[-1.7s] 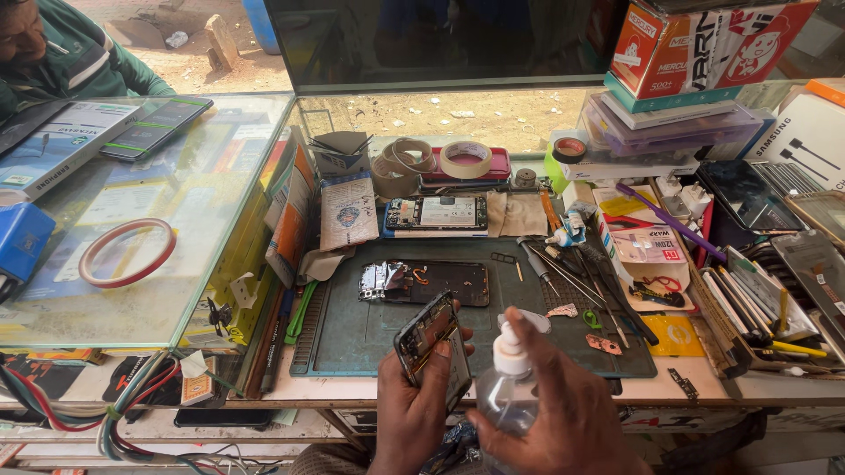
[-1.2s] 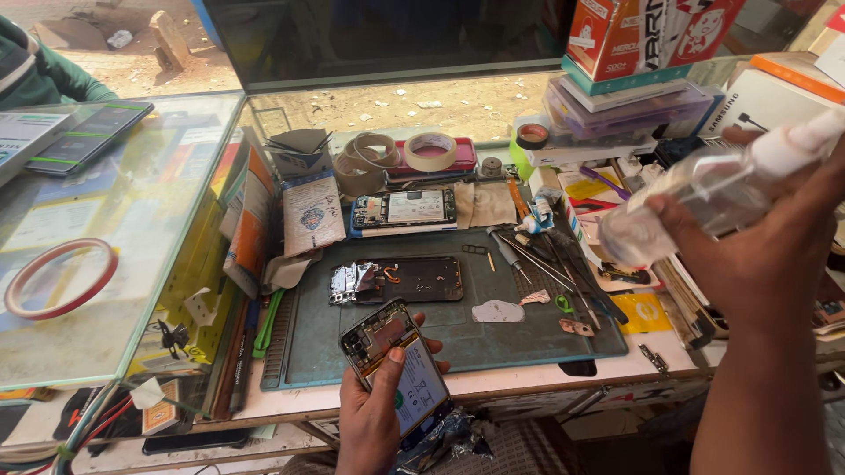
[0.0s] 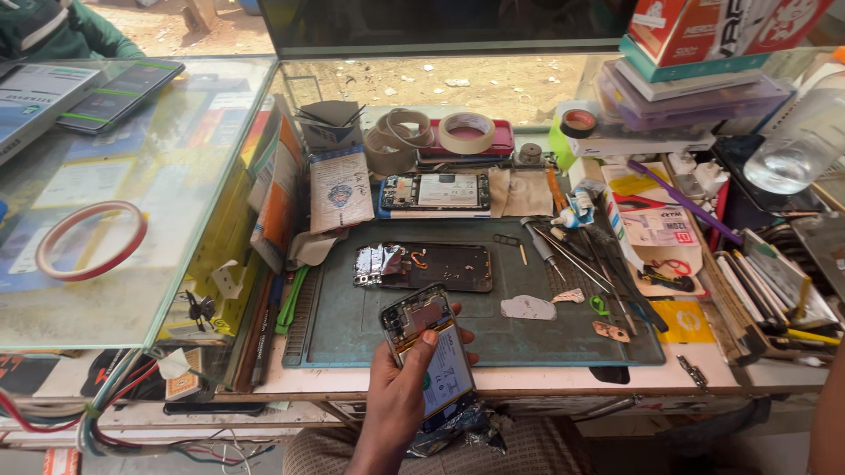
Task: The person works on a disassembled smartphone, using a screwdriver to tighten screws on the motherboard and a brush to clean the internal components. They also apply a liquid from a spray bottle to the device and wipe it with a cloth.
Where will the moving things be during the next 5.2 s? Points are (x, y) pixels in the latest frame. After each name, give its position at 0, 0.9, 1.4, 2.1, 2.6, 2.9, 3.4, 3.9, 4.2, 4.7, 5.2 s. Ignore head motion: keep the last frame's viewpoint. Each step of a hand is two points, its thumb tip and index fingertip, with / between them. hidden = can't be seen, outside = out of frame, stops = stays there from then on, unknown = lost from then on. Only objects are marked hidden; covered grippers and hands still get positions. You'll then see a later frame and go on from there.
clear spray bottle: (801, 137) (716, 182) stops
left hand: (429, 332)/(451, 309) (442, 335)/(459, 320) (439, 333)/(452, 313) (433, 334)/(449, 309) (410, 349)/(441, 333) (360, 365)/(444, 339) (366, 370)/(442, 326) (376, 371)/(444, 343) (367, 369)/(443, 334) (365, 370)/(449, 339) (372, 372)/(447, 337)
right hand: (740, 173)/(801, 132) (462, 333)/(461, 319) (456, 337)/(459, 319) (460, 347)/(452, 327) (430, 369)/(427, 339) (422, 363)/(425, 343) (429, 363)/(417, 349) (428, 357)/(429, 342) (424, 358)/(427, 345) (422, 363)/(422, 348) (420, 364)/(418, 350)

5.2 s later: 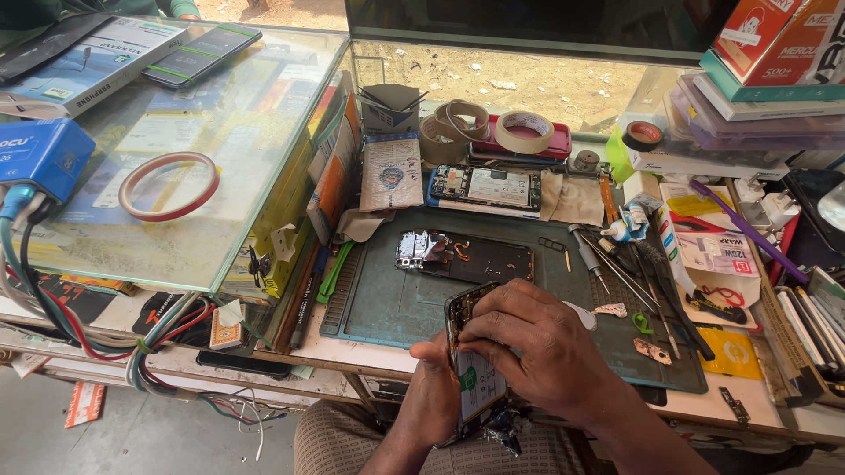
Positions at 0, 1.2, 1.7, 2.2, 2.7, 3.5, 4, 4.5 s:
left hand: (421, 349)/(490, 329) (419, 342)/(492, 315) (418, 344)/(495, 317) (421, 339)/(495, 314) (442, 336)/(481, 307) (457, 345)/(485, 312) (454, 342)/(479, 322) (456, 347)/(474, 327)
right hand: (470, 348)/(470, 335) (467, 355)/(469, 333) (470, 356)/(468, 329) (472, 359)/(466, 340) (476, 375)/(459, 346) (482, 371)/(470, 340) (489, 363)/(491, 329) (493, 362)/(493, 332)

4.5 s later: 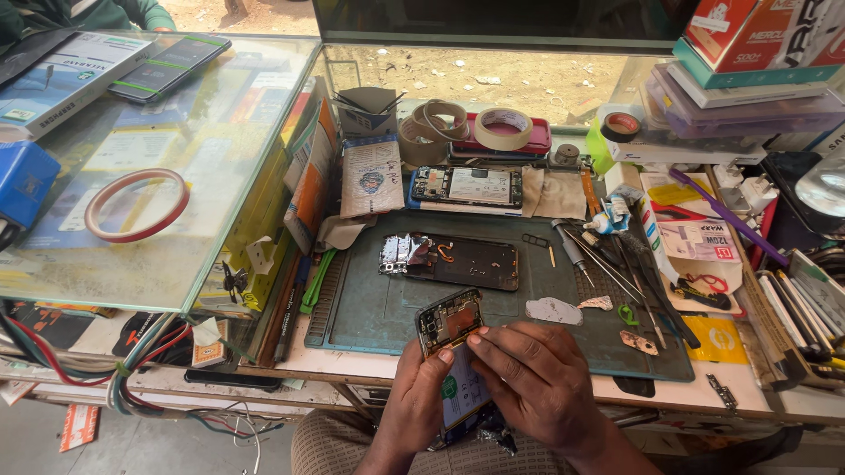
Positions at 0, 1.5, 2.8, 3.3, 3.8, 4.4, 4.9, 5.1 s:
opened smartphone with exposed battery: (456, 359) (472, 354) (480, 364) (480, 365) (489, 363) (484, 357) (462, 368) (469, 383)
clear spray bottle: (825, 181) (638, 418) (587, 467) outside outside outside outside outside
left hand: (440, 352)/(458, 331) (470, 358)/(475, 301) (482, 379)/(485, 313) (484, 376)/(485, 313) (494, 377)/(491, 307) (491, 376)/(489, 316) (453, 366)/(469, 320) (454, 372)/(481, 323)
right hand: (475, 368)/(472, 337) (609, 425)/(680, 262) (515, 460)/(543, 344) (513, 473)/(540, 359) outside/(524, 372) (512, 472)/(535, 355) outside outside

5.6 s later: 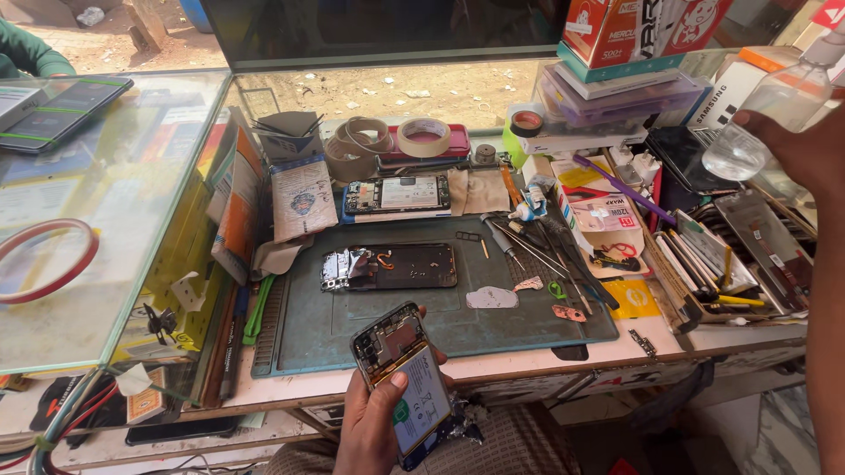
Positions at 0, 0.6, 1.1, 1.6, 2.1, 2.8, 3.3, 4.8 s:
opened smartphone with exposed battery: (404, 383) (398, 373) (398, 373) (403, 372) (405, 373) (410, 369) stops
clear spray bottle: (768, 112) (669, 171) stops
purple toothbrush: (625, 190) (591, 167) (472, 228) (420, 336) (437, 325) (418, 338) (413, 337) (391, 357)
left hand: (399, 375)/(411, 329) (406, 359)/(413, 316) (404, 368)/(409, 318) (411, 372)/(411, 319) (413, 373)/(414, 319) (416, 369)/(417, 315) (420, 370)/(426, 331) (417, 373)/(428, 353)
right hand: (744, 116)/(793, 104) (630, 196)/(624, 177) (568, 233)/(551, 204) (488, 340)/(454, 320) (488, 341)/(455, 321) (479, 349)/(447, 330) (474, 346)/(447, 326) (465, 361)/(436, 335)

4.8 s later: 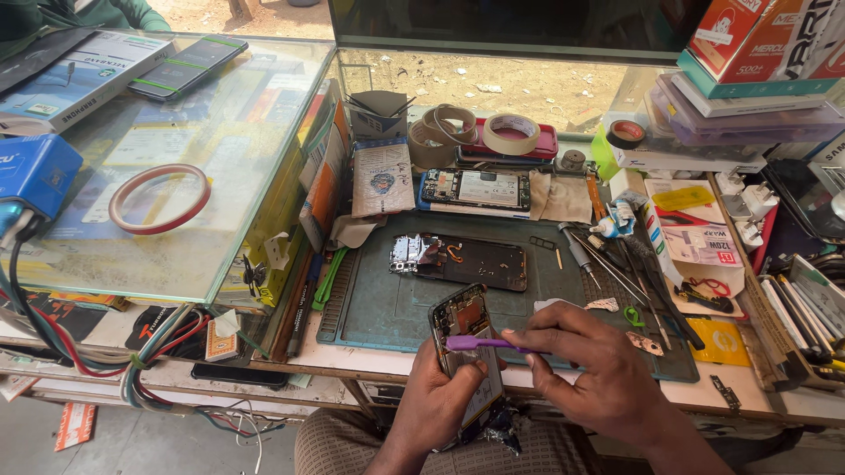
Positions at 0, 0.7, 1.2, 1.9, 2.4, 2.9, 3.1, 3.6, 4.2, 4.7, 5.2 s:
purple toothbrush: (508, 344) (525, 365) (497, 356) (493, 363) (500, 372) (576, 306) (611, 272) (610, 270) (608, 282) stops
thin pale gray pry card: (547, 305) (547, 305) (547, 305) (547, 305) (547, 305) (547, 305) (547, 305) (547, 305) (547, 305) (520, 326) (482, 345)
left hand: (479, 366)/(491, 349) (491, 377)/(489, 350) (488, 376)/(487, 349) (486, 385)/(485, 354) (488, 385)/(485, 355) (481, 369)/(484, 332) (479, 367)/(478, 321) (476, 366)/(476, 322) (478, 367)/(480, 325) (476, 369)/(485, 334) (484, 368)/(490, 351)
right hand: (533, 365)/(510, 332) (495, 360)/(490, 356) (474, 346)/(470, 347) (468, 366)/(469, 347) (470, 372)/(469, 349) (537, 326)/(534, 301) (604, 302)/(612, 264) (636, 293)/(628, 280) (587, 317)/(589, 295) (540, 340)/(541, 323) (500, 356)/(501, 342)

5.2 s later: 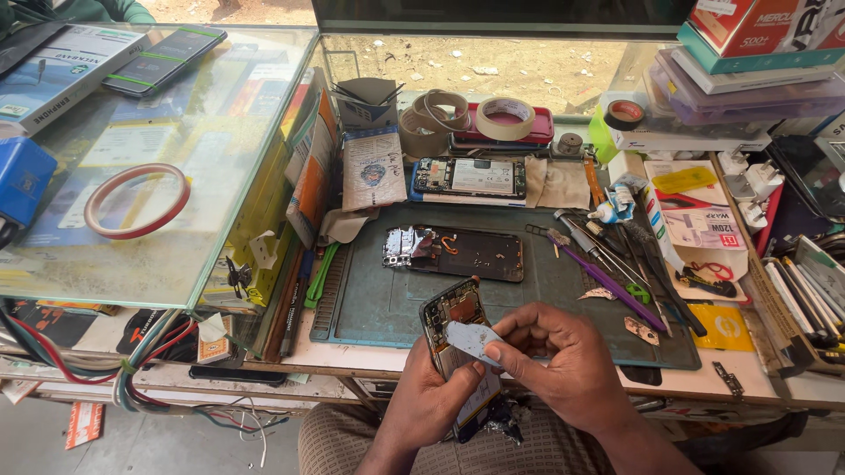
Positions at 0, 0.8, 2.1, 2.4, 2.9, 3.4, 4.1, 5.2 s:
thin pale gray pry card: (475, 342) (480, 347) (475, 350) (474, 350) (472, 352) (480, 346) (467, 360) (455, 383)
left hand: (479, 365)/(485, 347) (478, 363)/(486, 350) (468, 365)/(479, 350) (458, 361)/(472, 324) (455, 361)/(466, 294) (453, 356)/(469, 310) (466, 360)/(463, 287) (427, 354)/(481, 328)
right hand: (494, 352)/(496, 337) (497, 358)/(499, 343) (497, 358)/(496, 344) (497, 359)/(495, 344) (493, 357)/(493, 341) (502, 358)/(501, 344) (489, 377)/(492, 360) (473, 402)/(483, 392)

